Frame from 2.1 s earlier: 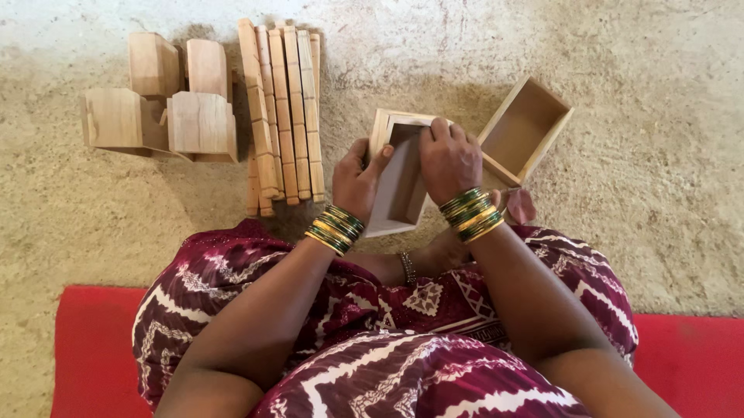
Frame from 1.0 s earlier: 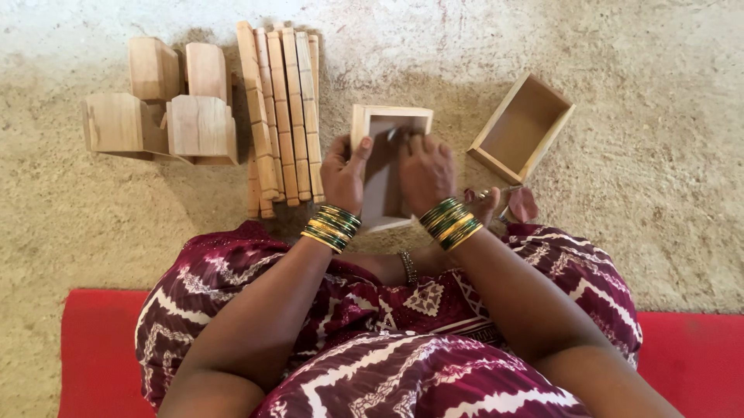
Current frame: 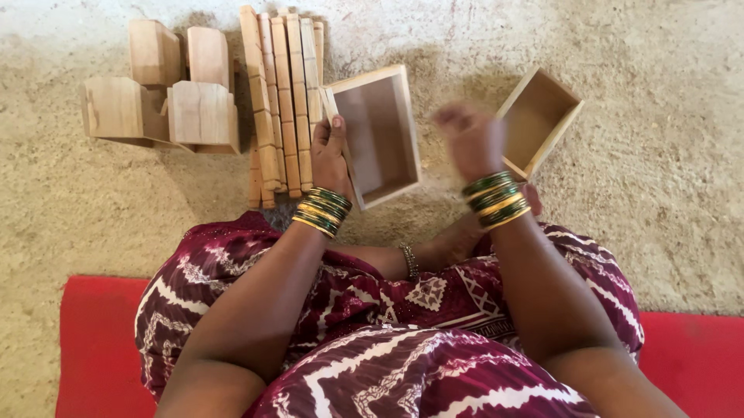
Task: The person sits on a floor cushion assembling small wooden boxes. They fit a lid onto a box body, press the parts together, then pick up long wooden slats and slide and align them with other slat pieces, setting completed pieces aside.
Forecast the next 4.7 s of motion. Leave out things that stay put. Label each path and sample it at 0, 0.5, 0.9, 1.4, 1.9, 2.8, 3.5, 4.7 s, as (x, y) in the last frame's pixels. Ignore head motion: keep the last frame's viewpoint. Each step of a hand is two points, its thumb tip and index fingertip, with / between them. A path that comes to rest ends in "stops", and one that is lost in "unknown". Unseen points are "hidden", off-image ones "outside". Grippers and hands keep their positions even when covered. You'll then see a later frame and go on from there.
shallow rectangular wooden box: (372, 137) (411, 158) (374, 160) (380, 155) (387, 145) (390, 154) (393, 149) (386, 146)
small piece of reddish sandpaper: hidden hidden hidden (408, 124) hidden hidden (399, 160) (387, 144)
left hand: (338, 116)/(345, 117) (369, 131)/(372, 144) (350, 125)/(370, 118) (319, 118)/(348, 131) (323, 117)/(359, 140) (335, 115)/(363, 133) (335, 115)/(363, 132) (320, 117)/(355, 126)
right hand: (452, 117)/(437, 116) (450, 127)/(446, 118) (399, 150)/(384, 151) (416, 137)/(419, 135) (368, 176)/(369, 135) (420, 131)/(428, 105) (407, 143)/(417, 142) (396, 162)/(390, 135)

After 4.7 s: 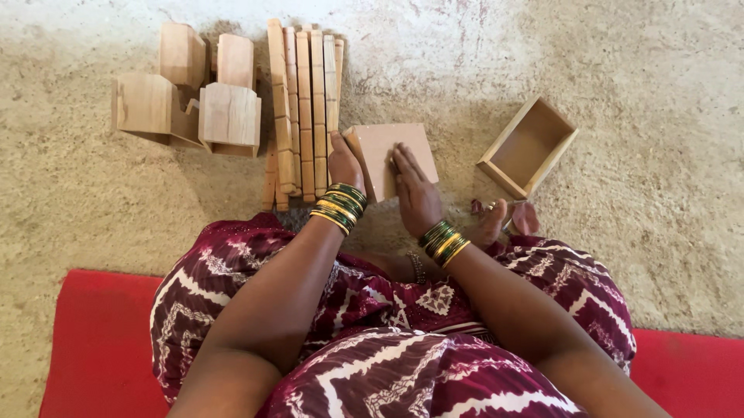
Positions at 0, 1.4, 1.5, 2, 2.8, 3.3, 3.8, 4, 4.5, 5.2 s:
shallow rectangular wooden box: (391, 160) (408, 162) (411, 163) (416, 165) (441, 165) (424, 145) (435, 154) (441, 160) (426, 173) (442, 165)
small piece of reddish sandpaper: (394, 158) (447, 146) (446, 144) (443, 133) (472, 130) (444, 126) (421, 168) (469, 128) (432, 157) (476, 137)
left hand: (330, 128)/(361, 139) (364, 126)/(377, 153) (369, 126)/(378, 164) (383, 131)/(389, 170) (443, 208)/(436, 141) (428, 174)/(420, 131) (438, 190)/(427, 139) (433, 194)/(435, 152) (427, 198)/(416, 184) (427, 202)/(431, 171)
right hand: (402, 175)/(398, 149) (444, 146)/(446, 141) (442, 140)/(443, 134) (449, 138)/(440, 127) (474, 135)/(470, 129) (447, 137)/(439, 128) (436, 160)/(426, 150) (475, 130)/(468, 124) (440, 149)/(432, 142) (475, 135)/(474, 136)

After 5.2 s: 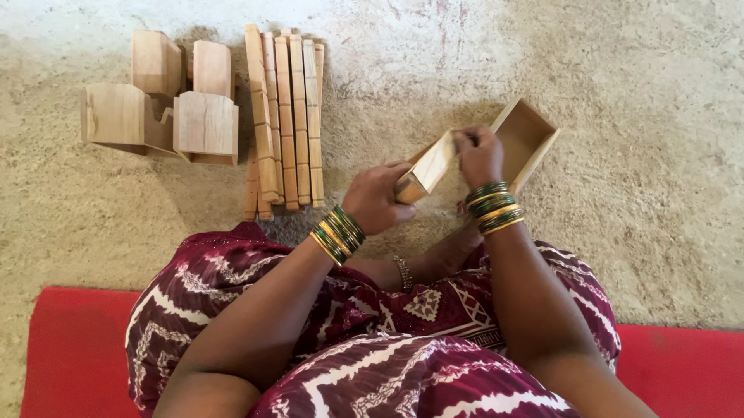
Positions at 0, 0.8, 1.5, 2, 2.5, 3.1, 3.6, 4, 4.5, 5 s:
shallow rectangular wooden box: (427, 168) (444, 157) (417, 160) (418, 164) (403, 169) (396, 170) (428, 170) (416, 165) (373, 135) (356, 133)
small piece of reddish sandpaper: (460, 138) (437, 138) (409, 138) (417, 157) (446, 160) (429, 154) (445, 156) (458, 157) (470, 157) (472, 155)
left hand: (412, 206)/(416, 175) (411, 157)/(401, 125) (413, 180)/(395, 157) (417, 183)/(404, 158) (359, 133)/(373, 136) (366, 172)/(370, 181) (375, 190)/(403, 155) (374, 187)/(388, 151) (351, 156)/(339, 116) (370, 167)/(362, 128)
right hand: (459, 136)/(459, 137) (510, 115)/(503, 109) (424, 148)/(421, 153) (439, 149)/(432, 153) (455, 146)/(453, 151) (427, 156)/(426, 155) (487, 141)/(489, 149) (457, 163)/(456, 160) (468, 159)/(472, 157) (471, 173)/(468, 168)

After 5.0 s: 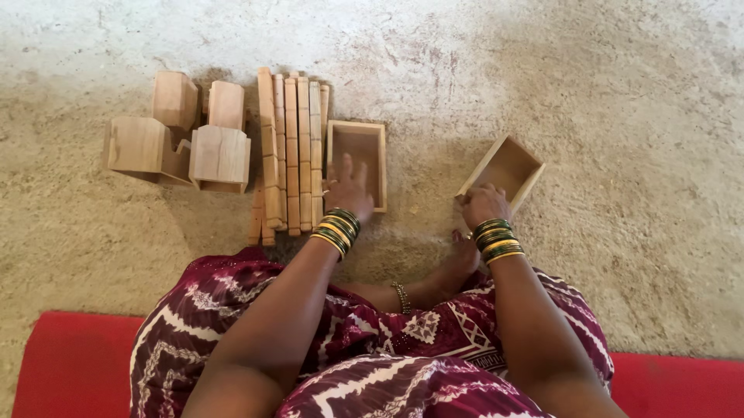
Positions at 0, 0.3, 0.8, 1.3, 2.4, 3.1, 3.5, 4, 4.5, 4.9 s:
shallow rectangular wooden box: (501, 179) (502, 179) (463, 181) (415, 181) (423, 195) (420, 199) (429, 199) (430, 194) (450, 198) (444, 207)
small piece of reddish sandpaper: (465, 188) (466, 187) (468, 184) (487, 164) (406, 193) (444, 194) (403, 196) (451, 177) (496, 159) (466, 163)
left hand: (368, 197)/(361, 161) (379, 211)/(372, 183) (397, 168)/(383, 152) (349, 151)/(363, 168) (375, 165)/(382, 199) (386, 165)/(390, 196) (383, 171)/(388, 199) (367, 157)/(376, 192) (396, 176)/(403, 197) (442, 226)/(437, 201)
right hand: (465, 204)/(461, 200) (452, 210)/(456, 199) (480, 169)/(475, 170) (508, 159)/(509, 152) (410, 196)/(408, 190) (445, 197)/(445, 192) (409, 208)/(406, 201) (479, 174)/(474, 182) (509, 168)/(501, 165) (478, 160)/(473, 166)

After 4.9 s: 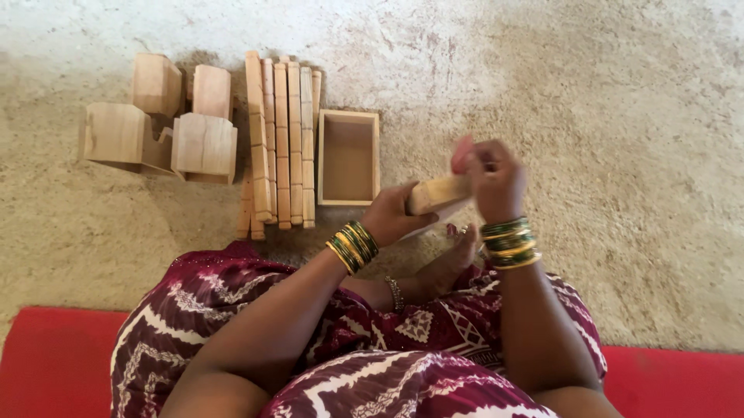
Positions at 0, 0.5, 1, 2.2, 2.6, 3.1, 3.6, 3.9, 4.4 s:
shallow rectangular wooden box: (439, 202) (433, 180) (433, 185) (434, 197) (425, 195) (421, 194) (421, 198) (427, 197) (431, 191)
small piece of reddish sandpaper: (463, 154) (492, 155) (460, 165) hidden hidden hidden hidden (473, 170) hidden
left hand: (437, 219)/(432, 193) (427, 206)/(419, 186) (428, 208)/(418, 180) (414, 179)/(423, 167) (401, 169)/(403, 193) (400, 169)/(404, 188) (403, 169)/(397, 197) (389, 163)/(381, 198) (364, 167)/(378, 172)
right hand: (474, 152)/(470, 158) (493, 148)/(495, 161) (457, 159)/(456, 161) (472, 162)/(465, 165) (463, 152)/(464, 161) (445, 174)/(445, 175) (435, 169)/(435, 171) (472, 164)/(468, 165) (486, 153)/(478, 153)

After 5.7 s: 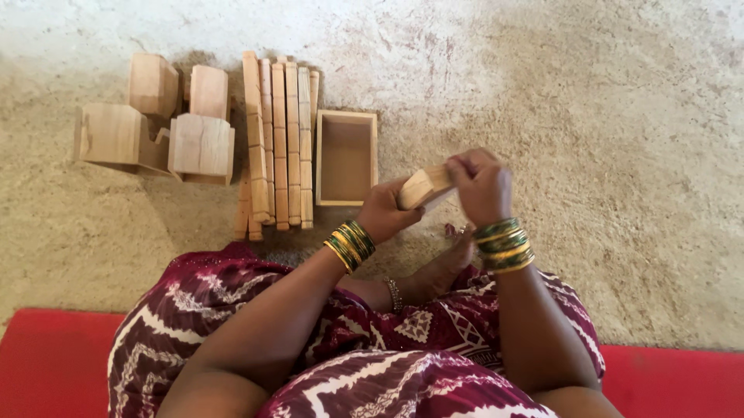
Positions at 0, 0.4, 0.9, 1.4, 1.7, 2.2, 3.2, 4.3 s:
shallow rectangular wooden box: (428, 189) (427, 194) (425, 201) (416, 194) (420, 192) (422, 191) (405, 195) (403, 194)
small piece of reddish sandpaper: hidden (476, 172) (452, 173) (426, 175) (409, 175) (458, 170) (422, 178) (402, 175)
left hand: (422, 211)/(423, 184) (419, 213)/(419, 179) (414, 172)/(427, 182) (374, 159)/(370, 198) (370, 158)/(375, 194) (373, 182)/(371, 176) (384, 162)/(370, 141) (385, 166)/(380, 152)
right hand: (449, 158)/(451, 163) (477, 162)/(474, 163) (452, 163)/(445, 168) (448, 162)/(450, 166) (416, 178)/(411, 179) (464, 163)/(452, 158) (413, 179)/(417, 178) (404, 180)/(398, 178)

